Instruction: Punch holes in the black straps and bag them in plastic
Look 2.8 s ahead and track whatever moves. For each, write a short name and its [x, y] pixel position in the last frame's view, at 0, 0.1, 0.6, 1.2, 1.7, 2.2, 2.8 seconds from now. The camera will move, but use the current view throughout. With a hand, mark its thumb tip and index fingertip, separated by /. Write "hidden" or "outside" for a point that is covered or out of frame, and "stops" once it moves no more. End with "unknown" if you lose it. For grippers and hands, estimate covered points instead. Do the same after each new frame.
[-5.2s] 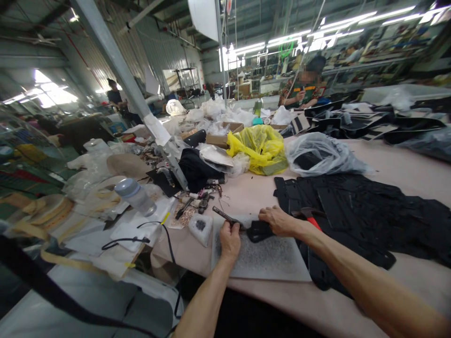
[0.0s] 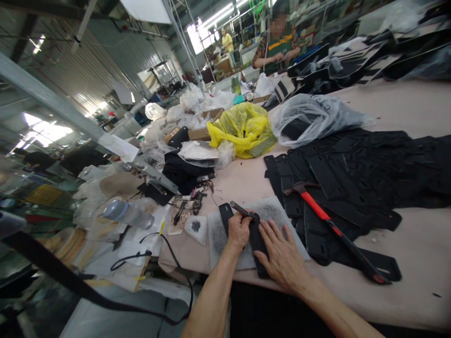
metal hole punch: [242, 210] [242, 210] [250, 210] [254, 211] [254, 210] [247, 209] [245, 210]
red and black claw hammer: [333, 226] [333, 226] [333, 226] [332, 223] [321, 233] [330, 236] [344, 240]
right hand: [259, 249]/[259, 227] [259, 250]/[259, 226] [259, 250]/[258, 227] [328, 225]/[336, 219] [311, 232]/[312, 230] unknown

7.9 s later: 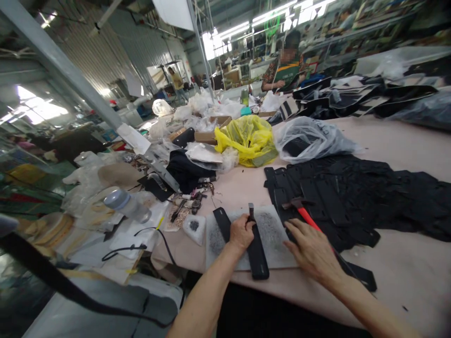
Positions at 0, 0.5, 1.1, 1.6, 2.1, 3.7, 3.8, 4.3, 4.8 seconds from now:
metal hole punch: [252, 213] [234, 205] [237, 211] [240, 211] [242, 212] [243, 214] [242, 215] [232, 214] [237, 213]
black slotted strap: [257, 251] [257, 251] [257, 251] [257, 251] [257, 251] [257, 251] [257, 251] [246, 224] [246, 219]
left hand: [251, 223]/[254, 222] [243, 213]/[245, 212] [243, 220]/[245, 217] [244, 221]/[246, 219] [244, 222]/[247, 220] [244, 223]/[248, 221] [244, 223]/[248, 221] [240, 220]/[243, 217] [243, 223]/[247, 220]
right hand: [289, 241]/[285, 226] [257, 263]/[251, 239] [257, 225]/[256, 224] [256, 224]/[256, 226] [258, 223]/[257, 223] unknown

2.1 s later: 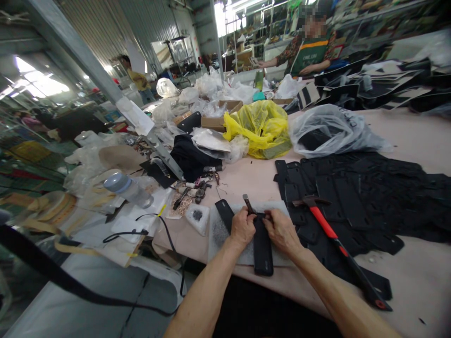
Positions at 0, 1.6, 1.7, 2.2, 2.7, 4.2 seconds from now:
metal hole punch: [249, 205] [250, 208] [250, 208] [239, 206] [245, 205] [252, 215]
black slotted strap: [263, 246] [263, 246] [263, 246] [253, 217] [253, 212] [253, 209]

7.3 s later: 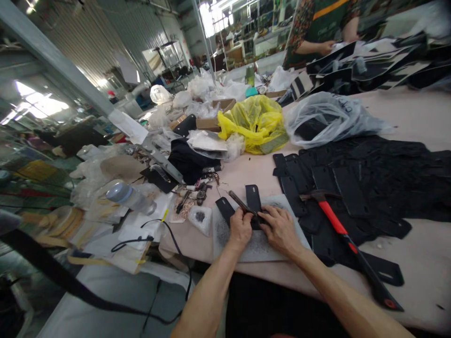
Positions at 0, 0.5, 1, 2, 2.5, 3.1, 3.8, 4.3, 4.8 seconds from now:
metal hole punch: [242, 205] [237, 205] [228, 208] [207, 209] [197, 223] [219, 213] [250, 204] [250, 204] [260, 204]
black slotted strap: [254, 207] [254, 207] [253, 205] [228, 219] [223, 218] [266, 236] stops
left hand: [249, 214]/[252, 213] [246, 212]/[248, 212] [238, 212]/[240, 212] [217, 208]/[220, 207] [209, 219]/[211, 219] [230, 216]/[231, 216] [257, 211]/[262, 209] [258, 210]/[262, 209] [260, 212]/[265, 210]
right hand: [264, 225]/[258, 216] [259, 226]/[260, 212] [253, 208]/[260, 195] [239, 223]/[241, 216] [226, 232]/[230, 219] [271, 239]/[268, 223] [270, 243]/[271, 226] stops

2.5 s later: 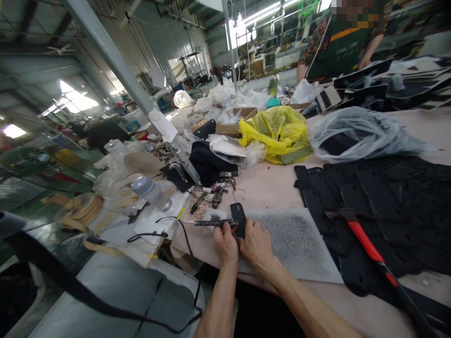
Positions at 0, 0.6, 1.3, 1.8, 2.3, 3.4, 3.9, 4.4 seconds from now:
metal hole punch: [214, 223] [238, 217] [271, 212] [271, 212] [282, 213] [287, 214] [288, 216] [284, 214]
red and black claw hammer: [379, 262] [379, 262] [379, 262] [379, 262] [379, 262] hidden hidden [406, 239]
black slotted strap: [240, 223] [286, 248] stops
left hand: [227, 221]/[228, 222] [250, 221]/[250, 221] [279, 220]/[284, 219] [280, 220]/[284, 219] [282, 222]/[287, 221] stops
right hand: [243, 238]/[247, 225] [293, 252]/[289, 235] [291, 256]/[291, 238] stops

